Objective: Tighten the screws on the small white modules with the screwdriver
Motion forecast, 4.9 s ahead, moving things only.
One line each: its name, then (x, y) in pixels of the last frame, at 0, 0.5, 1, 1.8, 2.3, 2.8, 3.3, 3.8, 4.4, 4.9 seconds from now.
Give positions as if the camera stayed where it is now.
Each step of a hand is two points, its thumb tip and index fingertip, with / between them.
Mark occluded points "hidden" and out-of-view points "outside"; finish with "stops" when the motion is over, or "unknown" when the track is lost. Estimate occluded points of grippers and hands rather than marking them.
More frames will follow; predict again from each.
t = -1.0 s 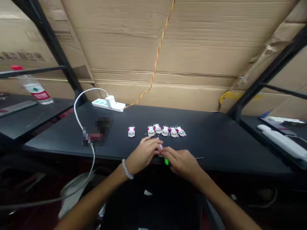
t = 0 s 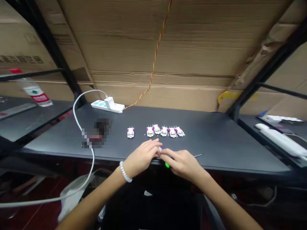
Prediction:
green and black screwdriver: (168, 165) (169, 165) (168, 164) (184, 134) (175, 137) (173, 136) (165, 138) (168, 136) (162, 132) (161, 132)
right hand: (168, 157)/(161, 156) (171, 160)/(161, 158) (170, 159)/(160, 156) (185, 131)/(188, 117) (175, 134)/(179, 120) (175, 135)/(177, 118) (163, 139)/(161, 121) (166, 136)/(165, 119) (163, 129)/(156, 112) (158, 132)/(155, 117)

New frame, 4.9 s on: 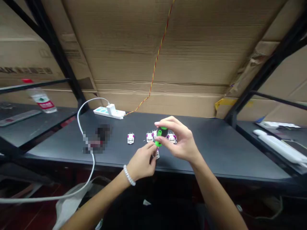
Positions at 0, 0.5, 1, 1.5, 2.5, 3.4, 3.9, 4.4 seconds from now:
left hand: (154, 157)/(157, 157) (155, 157)/(157, 157) (155, 157)/(157, 157) (155, 157)/(158, 157) (156, 158)/(157, 158) (159, 160)/(161, 160) stops
right hand: (157, 138)/(153, 124) (159, 138)/(153, 123) (156, 141)/(154, 126) (161, 137)/(155, 121) (163, 139)/(155, 124) (163, 139)/(158, 125) (165, 138)/(159, 122) (166, 139)/(159, 122)

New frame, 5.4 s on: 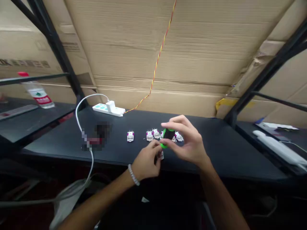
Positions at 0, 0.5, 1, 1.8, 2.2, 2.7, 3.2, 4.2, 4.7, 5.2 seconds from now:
green and black screwdriver: (166, 139) (166, 139) (166, 139) (166, 140) (165, 139) (166, 142) (205, 138) (202, 139) (202, 140) (202, 142)
small white and purple module: (162, 155) (162, 155) (162, 155) (162, 156) (162, 156) (160, 155) (156, 152) (156, 152) (156, 152) (158, 155)
left hand: (158, 159)/(161, 158) (159, 159)/(162, 159) (159, 160)/(162, 159) (159, 159)/(162, 158) (158, 160)/(161, 158) (157, 159)/(160, 158) (142, 138)/(144, 140) (143, 138)/(144, 140) (144, 140)/(148, 144) (155, 153)/(156, 155)
right hand: (163, 140)/(160, 124) (170, 136)/(162, 120) (171, 138)/(163, 119) (169, 139)/(164, 120) (161, 139)/(159, 123) (165, 138)/(165, 125) (213, 131)/(226, 118) (206, 132)/(216, 120) (206, 134)/(216, 122) (205, 136)/(214, 124)

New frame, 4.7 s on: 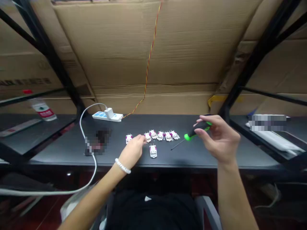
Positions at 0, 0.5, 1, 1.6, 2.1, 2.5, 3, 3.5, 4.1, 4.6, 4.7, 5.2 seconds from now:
green and black screwdriver: (190, 135) (189, 136) (191, 137) (186, 138) (173, 141) (169, 141) (161, 139) (157, 138) stops
left hand: (142, 141)/(146, 145) (153, 152)/(155, 154) (154, 154)/(155, 156) (155, 154)/(157, 158) (156, 156)/(157, 158) stops
right hand: (193, 129)/(199, 117) (192, 131)/(197, 119) (193, 132)/(199, 120) (188, 134)/(193, 122) (174, 138)/(179, 122) (171, 140)/(174, 123) (156, 135)/(155, 125) (153, 136)/(150, 124) (158, 136)/(155, 125) (158, 138)/(155, 124) (160, 137)/(154, 120) (158, 136)/(154, 124)

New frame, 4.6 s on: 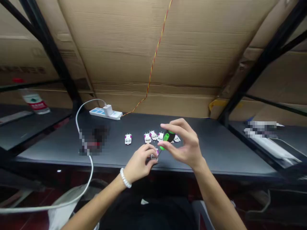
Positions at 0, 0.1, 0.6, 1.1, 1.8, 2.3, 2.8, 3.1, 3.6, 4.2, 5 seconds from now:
green and black screwdriver: (165, 142) (164, 142) (164, 142) (163, 142) (164, 143) (162, 143) (163, 145) (178, 142) (191, 143) (195, 144) (199, 144)
small white and purple module: (154, 155) (155, 155) (154, 155) (154, 156) (154, 155) (154, 155) (154, 155) (151, 155) (138, 143) hidden hidden
small white and purple module: (147, 138) (147, 138) (147, 138) (147, 138) (147, 138) (147, 138) (147, 138) (147, 138) (147, 138) (148, 139) (155, 152)
left hand: (156, 160)/(158, 160) (157, 160)/(158, 160) (156, 160)/(158, 160) (157, 160)/(158, 160) (157, 160)/(158, 160) (157, 160)/(158, 160) (158, 160)/(157, 159) (154, 160)/(154, 157) (139, 148)/(140, 146) (147, 142)/(149, 139) (147, 139)/(152, 143)
right hand: (162, 140)/(161, 126) (165, 140)/(161, 121) (163, 138)/(160, 125) (166, 139)/(161, 122) (165, 140)/(162, 124) (163, 139)/(159, 125) (159, 136)/(161, 132) (179, 135)/(183, 121) (193, 136)/(200, 123) (197, 136)/(206, 122) (201, 135)/(210, 123)

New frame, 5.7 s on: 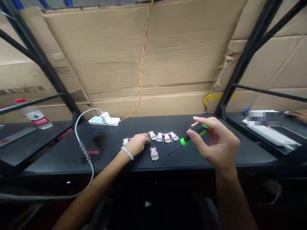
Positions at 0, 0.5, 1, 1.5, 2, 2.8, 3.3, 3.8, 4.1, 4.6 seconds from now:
left hand: (144, 141)/(151, 144) (145, 142)/(150, 145) (143, 142)/(148, 144) (142, 143)/(148, 144) (140, 149)/(148, 150) (142, 153)/(148, 155) (139, 171)/(145, 173) (149, 155)/(152, 159) (152, 154)/(154, 158) (152, 156)/(155, 160)
right hand: (188, 131)/(191, 119) (187, 132)/(190, 120) (186, 132)/(190, 120) (185, 133)/(189, 120) (184, 133)/(187, 121) (183, 133)/(186, 121) stops

